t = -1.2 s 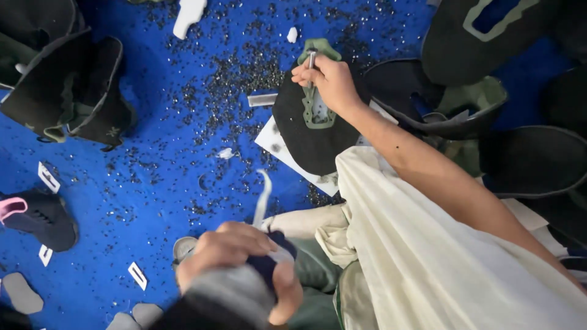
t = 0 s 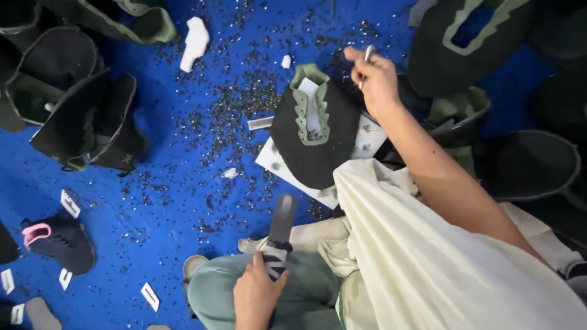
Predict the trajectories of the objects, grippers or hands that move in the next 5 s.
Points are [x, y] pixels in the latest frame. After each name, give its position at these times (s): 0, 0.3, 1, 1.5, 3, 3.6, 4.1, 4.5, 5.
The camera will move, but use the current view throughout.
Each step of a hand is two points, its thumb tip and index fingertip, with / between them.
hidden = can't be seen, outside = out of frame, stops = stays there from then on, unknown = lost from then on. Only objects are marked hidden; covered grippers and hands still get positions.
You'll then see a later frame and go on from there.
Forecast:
small metal hole punch: [366, 64] [349, 81] [459, 132] [487, 128] hidden [388, 114] [402, 110] [356, 159] [349, 159]
metal striking bar with cloth-wrapped handle: [277, 243] [279, 228] stops
black shoe upper with green trim: [442, 115] [442, 115] [428, 123] [455, 119] [319, 132] [323, 125] [323, 125] [327, 117] [326, 122]
white square punching board: [316, 151] [316, 151] [316, 151] [316, 151] [316, 151] [316, 151] [330, 142] [328, 147] [328, 147]
long flat metal bar: [263, 123] [263, 123] [263, 123] [263, 123] [263, 123] [263, 123] [328, 111] stops
left hand: [286, 274]/[259, 255] [277, 147]/[254, 137] [235, 131]/[250, 122] [325, 184]/[327, 177] [322, 190]/[323, 164] [292, 152]/[268, 134] [296, 131]/[285, 117] [326, 176]/[330, 148] [326, 198]/[325, 172]
right hand: [357, 60]/[349, 56] [345, 86]/[343, 87] [452, 141]/[445, 131] [468, 137]/[478, 120] [363, 162]/[344, 149] [381, 121]/[364, 111] [396, 116]/[389, 104] [361, 159]/[344, 136] [350, 165]/[339, 139]

